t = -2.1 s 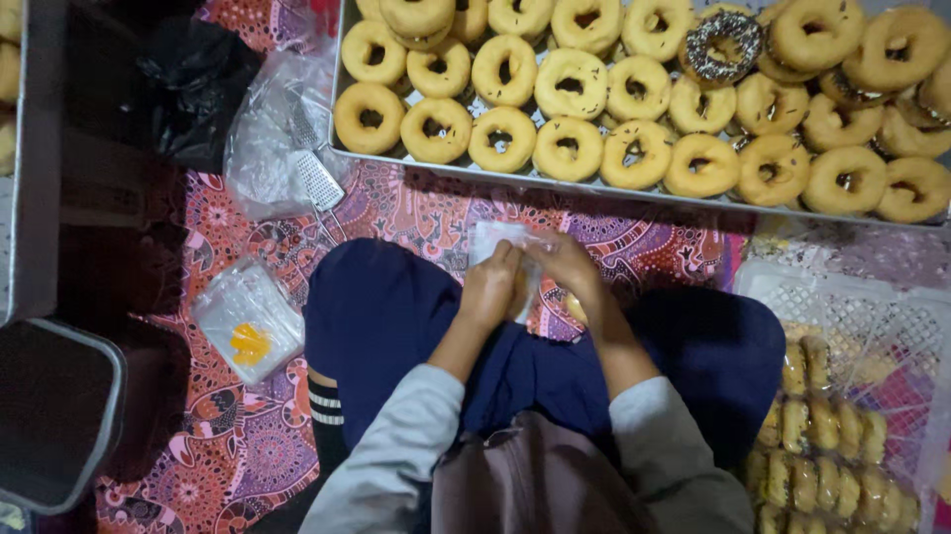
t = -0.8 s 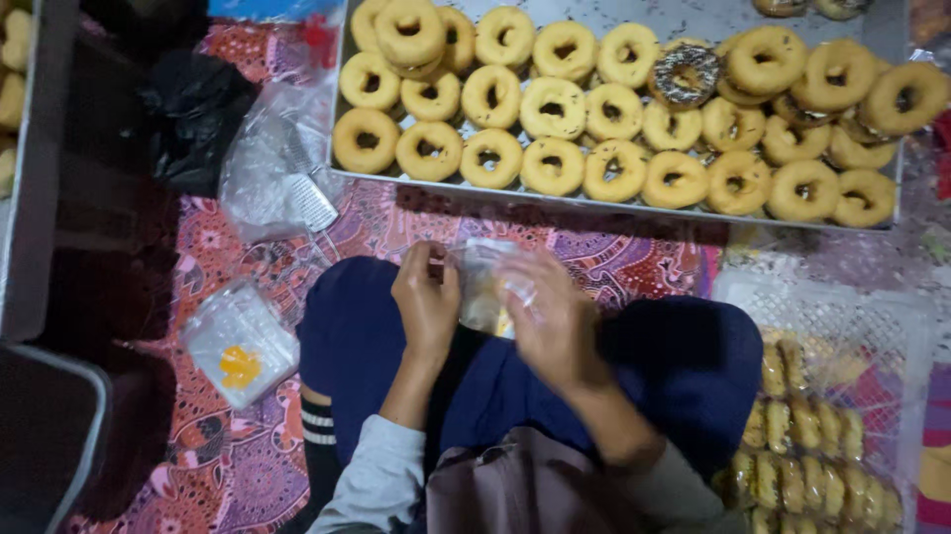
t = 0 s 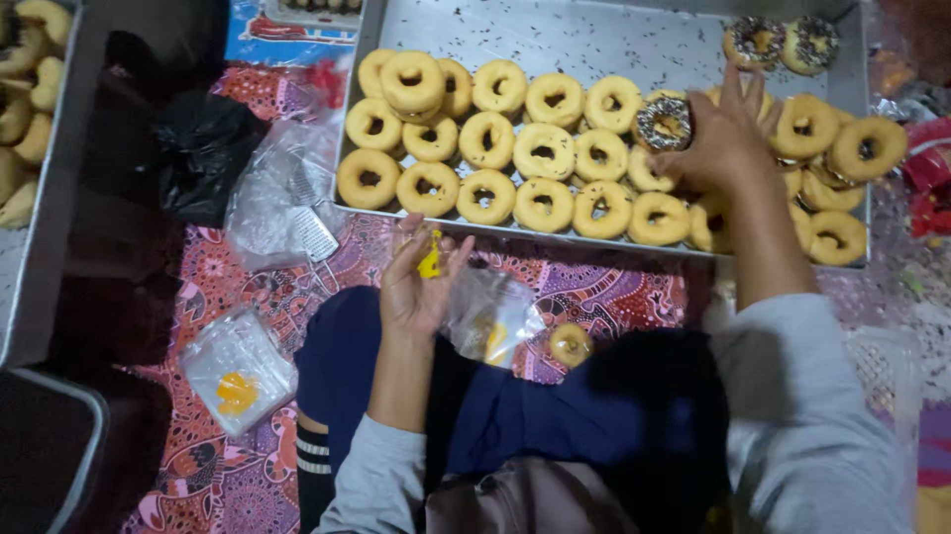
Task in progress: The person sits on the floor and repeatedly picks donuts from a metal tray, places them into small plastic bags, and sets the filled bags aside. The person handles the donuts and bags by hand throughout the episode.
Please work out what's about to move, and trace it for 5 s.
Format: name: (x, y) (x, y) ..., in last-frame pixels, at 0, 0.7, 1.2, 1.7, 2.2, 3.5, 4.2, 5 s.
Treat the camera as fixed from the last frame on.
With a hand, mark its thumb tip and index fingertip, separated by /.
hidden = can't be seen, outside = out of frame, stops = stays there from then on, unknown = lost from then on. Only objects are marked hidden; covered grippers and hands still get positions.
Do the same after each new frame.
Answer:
chocolate sprinkle donut: (664, 122) (456, 289) (412, 366) (357, 435) (368, 419) (349, 407) (392, 362) hidden
clear bag with yellow logo: (431, 258) (433, 250) (417, 356) (374, 412) (384, 394) (355, 399) (396, 356) hidden
clear bag with yellow logo: hidden hidden hidden (448, 349) (448, 349) (448, 349) (448, 349) (530, 313)
left hand: (420, 237)/(415, 217) (393, 249)/(435, 214) (384, 372)/(390, 357) (351, 386)/(359, 373) (355, 394)/(358, 373) (293, 416)/(299, 393) (374, 383)/(370, 388) (512, 289)/(509, 287)
right hand: (651, 174)/(691, 95) (466, 315)/(472, 257) (409, 369)/(415, 349) (368, 401)/(351, 386) (406, 367)/(395, 348) (368, 370)/(374, 382) (436, 363)/(433, 358) (541, 296)/(540, 277)

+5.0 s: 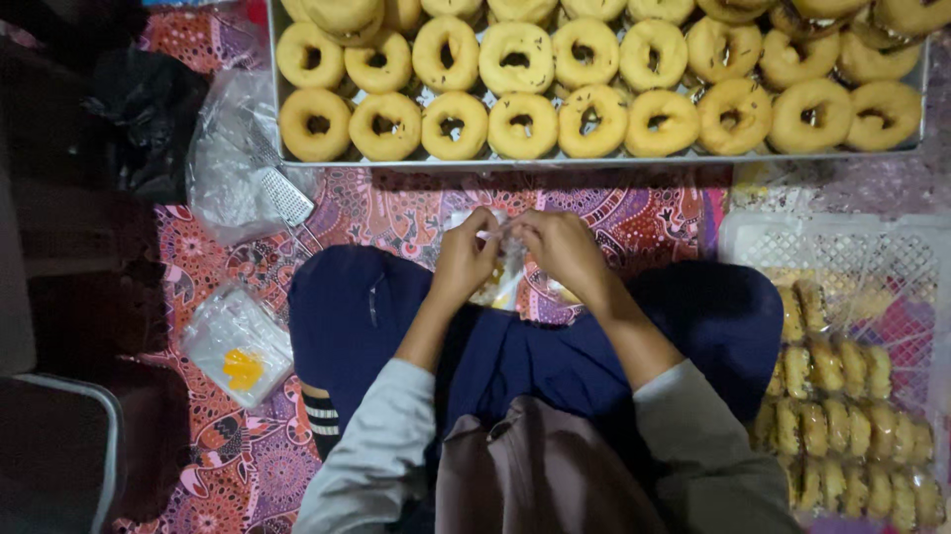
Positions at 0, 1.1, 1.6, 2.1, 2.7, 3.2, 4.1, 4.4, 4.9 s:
chocolate sprinkle donut: outside outside outside (529, 105) (367, 423) (373, 411) (359, 382) (482, 311) (556, 279)
clear bag with yellow logo: (499, 260) outside outside (534, 95) (309, 475) (305, 463) (318, 415) (460, 328) (556, 284)
left hand: (489, 234)/(486, 232) outside (473, 0)/outside (527, 149)/(496, 92) (333, 380)/(355, 368) (337, 393)/(345, 381) (327, 395)/(336, 403) (449, 335)/(446, 333) (535, 277)/(558, 284)
right hand: (518, 238)/(516, 217) (644, 24)/(641, 2) (776, 12)/outside (542, 155)/(572, 79) (369, 414)/(367, 408) (372, 353)/(348, 330) (384, 352)/(395, 355) (495, 301)/(493, 297) (541, 273)/(540, 250)

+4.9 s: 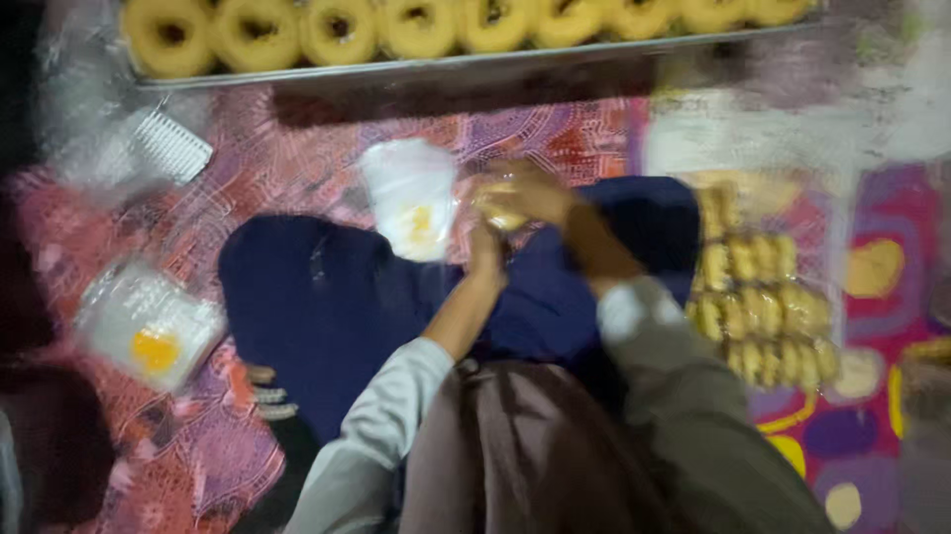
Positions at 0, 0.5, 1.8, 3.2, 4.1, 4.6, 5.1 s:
chocolate sprinkle donut: (502, 205) (566, 175) hidden hidden hidden hidden hidden
clear bag with yellow logo: (502, 205) (564, 173) hidden hidden hidden hidden hidden
chocolate sprinkle donut: outside outside outside outside outside (213, 141) (186, 126)
clear bag with yellow logo: (412, 199) (412, 199) (422, 179) (378, 95) (143, 97) (156, 105) (203, 118)
left hand: (480, 206)/(505, 211) (522, 177)/(545, 168) (413, 140)/(406, 135) (379, 155)/(358, 126) (27, 116)/(75, 65) (44, 106)/(46, 52) (261, 200)/(95, 173)
right hand: (486, 199)/(482, 175) (560, 185)/(570, 125) (451, 152)/(452, 154) (389, 139)/(353, 88) (155, 17)/outside (228, 187)/(209, 101) (260, 167)/(227, 85)

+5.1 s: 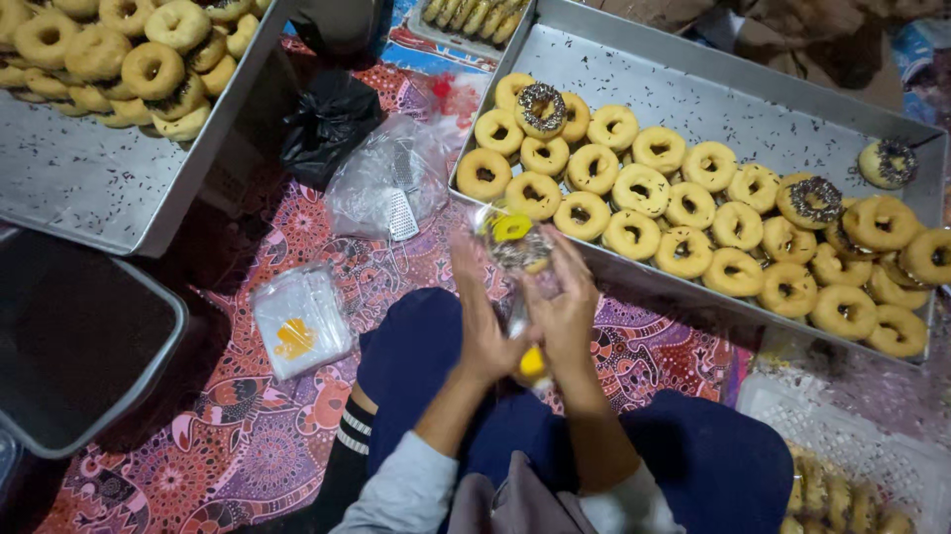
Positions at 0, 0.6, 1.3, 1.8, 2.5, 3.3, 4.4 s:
chocolate sprinkle donut: (517, 243) (436, 402) (441, 388) (443, 361) (644, 364) (631, 374) (631, 374)
clear bag with yellow logo: (514, 240) (439, 384) (439, 375) (441, 358) (644, 364) (631, 374) (631, 374)
chocolate sprinkle donut: (541, 107) (541, 107) hidden hidden hidden hidden (472, 192)
clear bag with yellow logo: (532, 356) (532, 356) (532, 356) (532, 356) (553, 335) (532, 254) (472, 191)
left hand: (533, 300)/(469, 245) (422, 357)/(431, 349) (411, 362)/(406, 347) (409, 370)/(411, 381) (547, 345)/(549, 335) (530, 285)/(514, 254) (469, 224)/(475, 194)
right hand: (523, 279)/(541, 232) (440, 381)/(440, 371) (466, 377)/(455, 355) (473, 364)/(476, 365) (595, 327)/(616, 314) (539, 293)/(541, 256) (468, 225)/(491, 177)

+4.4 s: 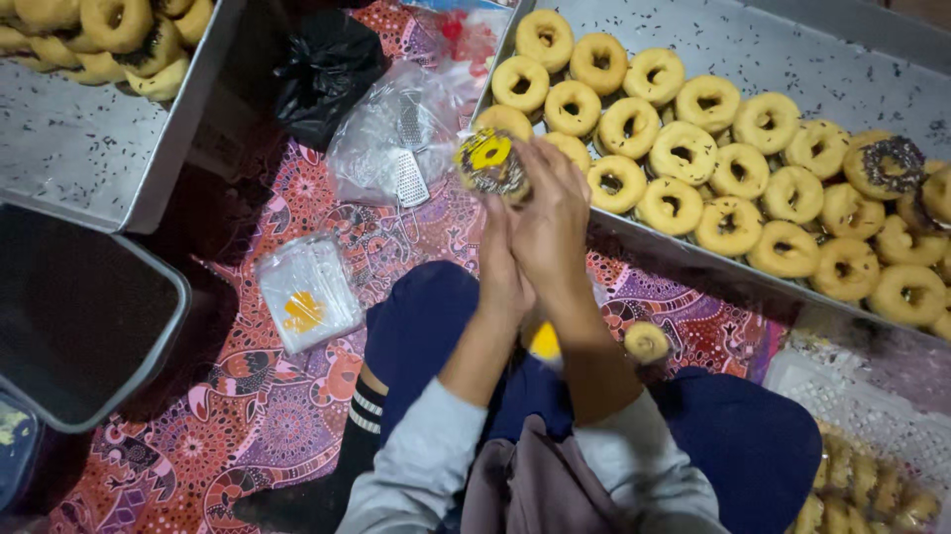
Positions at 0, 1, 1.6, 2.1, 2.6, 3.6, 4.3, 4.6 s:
chocolate sprinkle donut: (492, 163) (468, 364) (467, 381) (541, 333) (677, 350) (652, 340) stops
clear bag with yellow logo: (492, 163) (466, 364) (470, 378) (547, 336) (686, 350) (651, 340) stops
chocolate sprinkle donut: (565, 153) (565, 153) (565, 153) (565, 153) (565, 153) (565, 153) (514, 259) (514, 214)
clear bag with yellow logo: (547, 335) (547, 335) (547, 335) (547, 335) (592, 314) (520, 246) (450, 226) (508, 233)
left hand: (488, 203)/(494, 163) (450, 349)/(455, 335) (432, 343)/(442, 340) (525, 342)/(519, 342) (574, 318)/(578, 309) (472, 215)/(463, 208) (416, 212)/(443, 199) (505, 246)/(491, 206)
right hand: (487, 202)/(516, 146) (478, 324)/(468, 298) (491, 336)/(467, 333) (561, 326)/(570, 313) (636, 308)/(658, 292) (566, 225)/(571, 227) (526, 299)/(541, 246) (530, 263)/(544, 212)

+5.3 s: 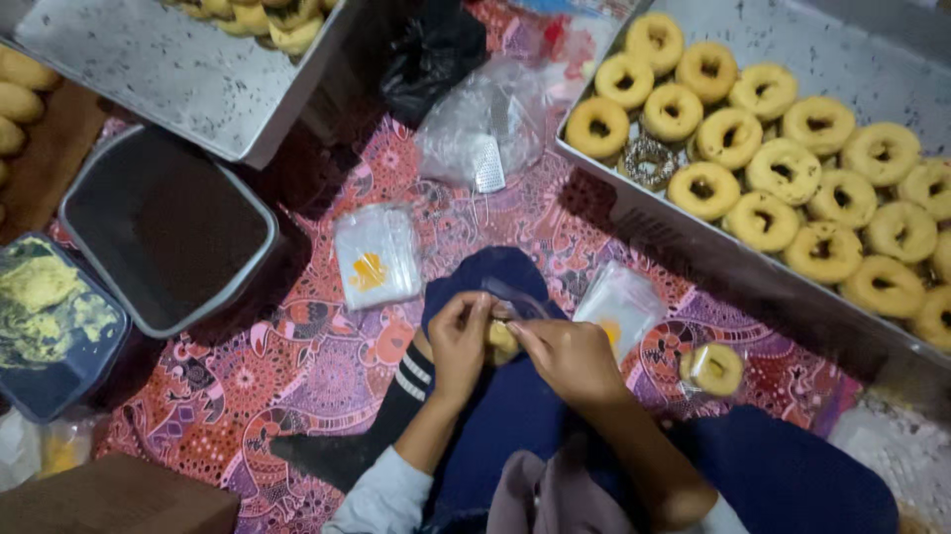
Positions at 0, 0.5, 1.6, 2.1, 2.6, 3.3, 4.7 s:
chocolate sprinkle donut: (502, 340) (512, 322) (506, 315) (510, 284) (537, 326) (713, 356) hidden
clear bag with yellow logo: (502, 322) (514, 307) (510, 308) (518, 279) (567, 325) (741, 357) hidden
clear bag with yellow logo: (615, 311) (615, 311) (615, 311) (615, 311) (615, 311) (615, 311) (649, 312)
left hand: (486, 290)/(494, 293) (490, 300)/(500, 293) (472, 291)/(477, 294) (463, 297)/(470, 301) (526, 332)/(521, 337) (708, 365)/(698, 362) (648, 311)/(650, 300)
right hand: (519, 328)/(524, 326) (551, 284)/(549, 251) (546, 311)/(535, 301) (546, 310)/(547, 311) (614, 324)/(643, 297) (731, 356)/(737, 332) (720, 337)/(734, 309)

